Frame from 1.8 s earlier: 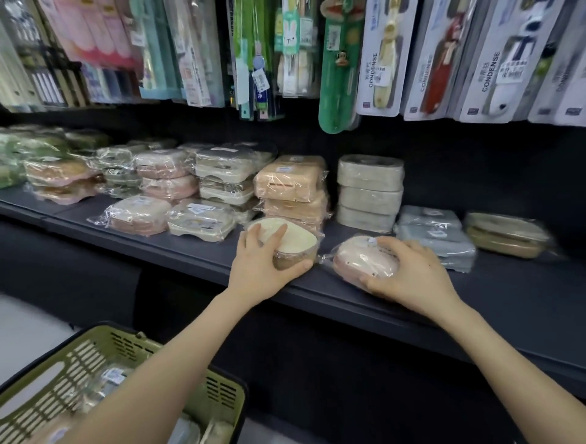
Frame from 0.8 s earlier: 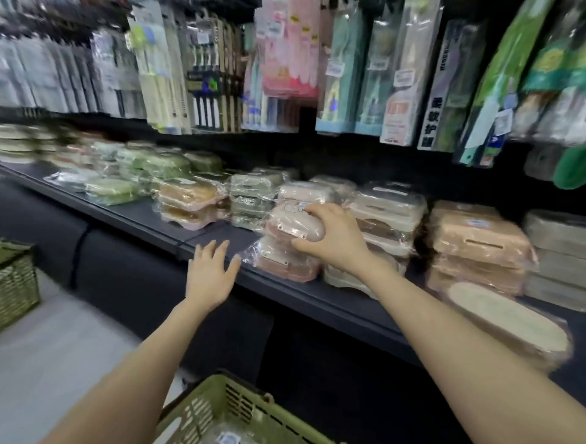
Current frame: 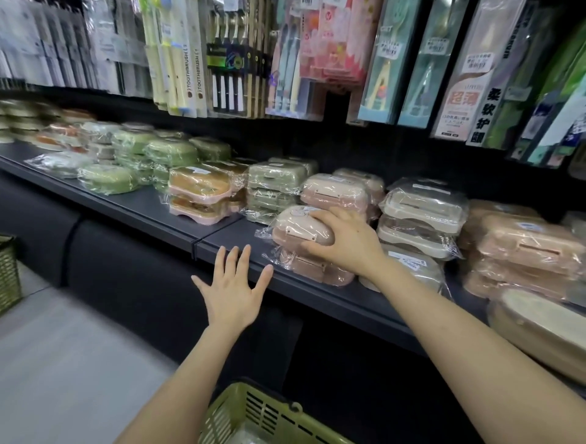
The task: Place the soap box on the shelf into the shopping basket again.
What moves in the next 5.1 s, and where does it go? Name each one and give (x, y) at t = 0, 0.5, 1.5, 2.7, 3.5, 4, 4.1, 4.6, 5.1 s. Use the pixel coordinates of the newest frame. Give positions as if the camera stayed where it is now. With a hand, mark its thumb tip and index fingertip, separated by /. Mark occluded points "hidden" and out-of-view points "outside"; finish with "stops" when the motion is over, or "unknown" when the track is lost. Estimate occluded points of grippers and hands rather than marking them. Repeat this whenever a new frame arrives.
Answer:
tan soap box with cream lid: (542, 333) (542, 333) outside outside hidden hidden hidden hidden hidden
left hand: (268, 265)/(246, 243) (269, 267)/(246, 248) outside outside outside outside outside outside outside
right hand: (302, 240)/(309, 208) (361, 263)/(376, 235) outside outside outside outside outside outside outside

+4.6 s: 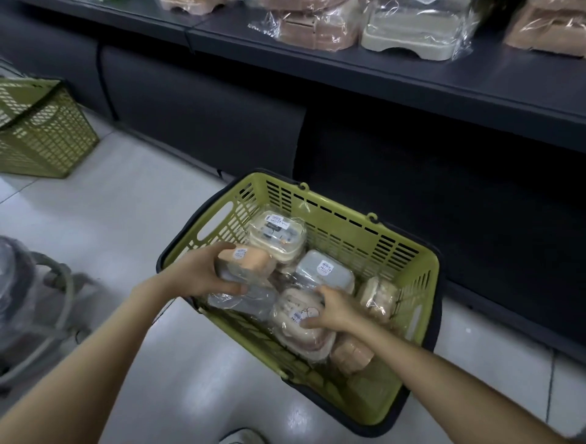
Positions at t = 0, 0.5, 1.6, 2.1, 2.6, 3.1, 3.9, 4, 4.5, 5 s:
pink oval soap box: (300, 316) (295, 294) outside outside outside outside outside outside stops
grey-blue rectangular soap box: (244, 295) (247, 234) outside outside outside outside outside outside outside outside
left hand: (247, 289)/(239, 246) (249, 244)/(232, 204) outside outside (493, 40)/(465, 28) (335, 60)/(273, 39) (337, 61)/(259, 45) (337, 60)/(258, 45) (387, 56)/(341, 35) outside
right hand: (296, 325)/(312, 292) (293, 321)/(305, 271) outside outside outside outside outside outside outside outside

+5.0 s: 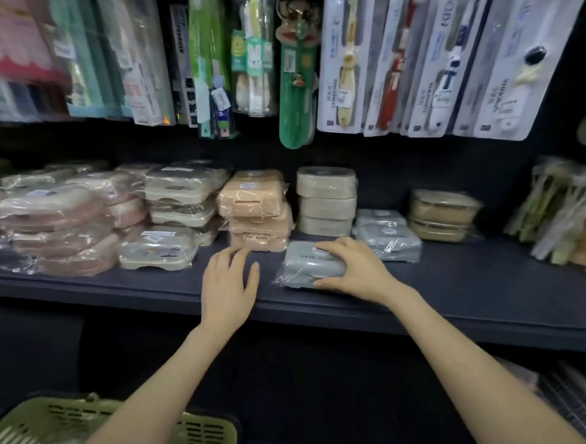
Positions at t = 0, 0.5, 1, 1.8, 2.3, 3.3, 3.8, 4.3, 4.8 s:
grey-blue rectangular soap box: (311, 265) (392, 214) (379, 210) (383, 207) stops
peach rectangular soap box: hidden hidden hidden hidden outside outside outside (165, 356) (344, 279)
tan soap box with cream lid: hidden hidden hidden hidden outside outside outside (295, 364) (430, 281)
left hand: (255, 264)/(248, 253) (336, 265)/(324, 253) (361, 267)/(345, 249) (338, 258)/(333, 245) outside outside outside (193, 381)/(177, 299) (357, 291)/(324, 244)
right hand: (311, 283)/(313, 243) (394, 227)/(397, 202) (381, 217)/(382, 195) (377, 250)/(376, 244) outside outside outside/(147, 434) (322, 398)/(306, 300) (446, 293)/(438, 255)

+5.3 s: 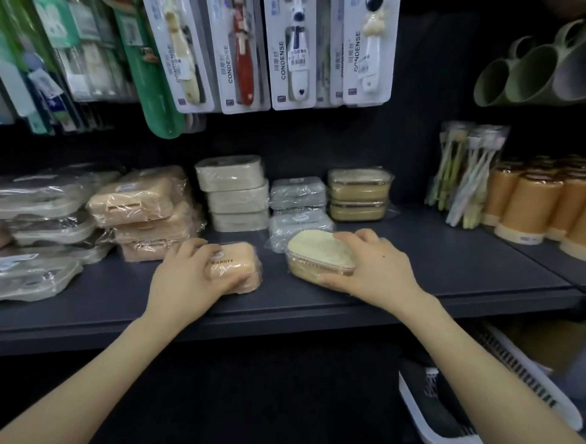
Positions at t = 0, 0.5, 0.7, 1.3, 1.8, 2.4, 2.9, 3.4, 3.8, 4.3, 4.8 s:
peach rectangular soap box: (233, 267) (247, 250) (251, 247) (251, 246) (248, 254) (205, 260) (123, 278) (110, 271) (117, 270) stops
tan soap box with cream lid: (320, 257) (383, 197) (376, 175) (351, 164) stops
left hand: (243, 274)/(220, 251) (258, 245)/(241, 243) (260, 243)/(244, 240) (258, 244)/(249, 237) (255, 257)/(247, 245) (128, 285)/(130, 278) (43, 311)/(43, 296) (33, 312)/(37, 288) outside outside outside
right hand: (314, 275)/(329, 231) (381, 208)/(391, 189) (377, 180)/(385, 166) (361, 164)/(363, 150) (301, 205)/(310, 195) (208, 285)/(211, 238) (126, 299)/(130, 261) (105, 290)/(127, 256) (3, 336)/(43, 311) outside outside

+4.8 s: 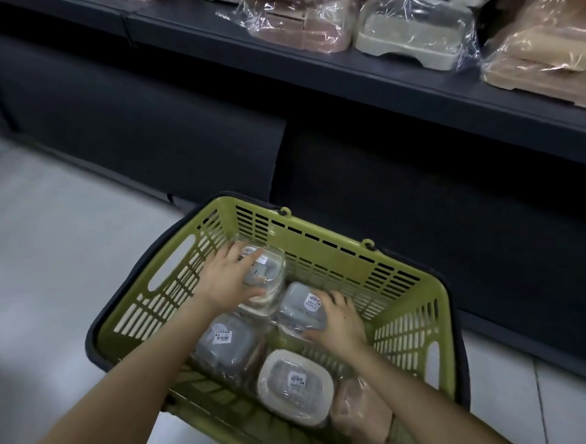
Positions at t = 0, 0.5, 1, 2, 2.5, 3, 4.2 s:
cream soap box with clear lid: (259, 272) (258, 277) (275, 259) outside outside outside outside
grey-blue rectangular soap box: (303, 308) (314, 312) (358, 292) outside outside outside outside
left hand: (269, 286)/(263, 244) (274, 288)/(262, 235) (298, 287)/(283, 229) outside outside outside (550, 97)/(517, 91)
right hand: (300, 329)/(313, 287) (312, 325)/(325, 284) (369, 317)/(361, 258) outside outside outside outside

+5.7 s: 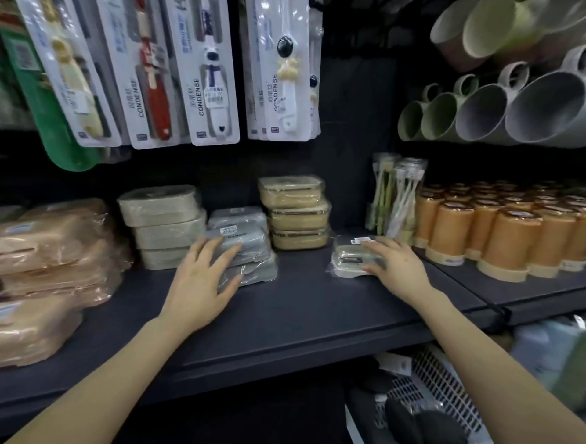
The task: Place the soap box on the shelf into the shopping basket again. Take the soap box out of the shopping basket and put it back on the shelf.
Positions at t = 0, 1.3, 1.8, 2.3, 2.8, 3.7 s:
cream soap box with clear lid: (355, 257) (365, 250) (351, 236) (322, 264) hidden hidden
left hand: (241, 274)/(235, 252) (245, 274)/(241, 248) (244, 274)/(243, 247) (99, 379)/(109, 352) outside outside
right hand: (360, 263)/(361, 241) (372, 269)/(380, 258) (356, 245)/(358, 227) (202, 363)/(205, 354) outside outside

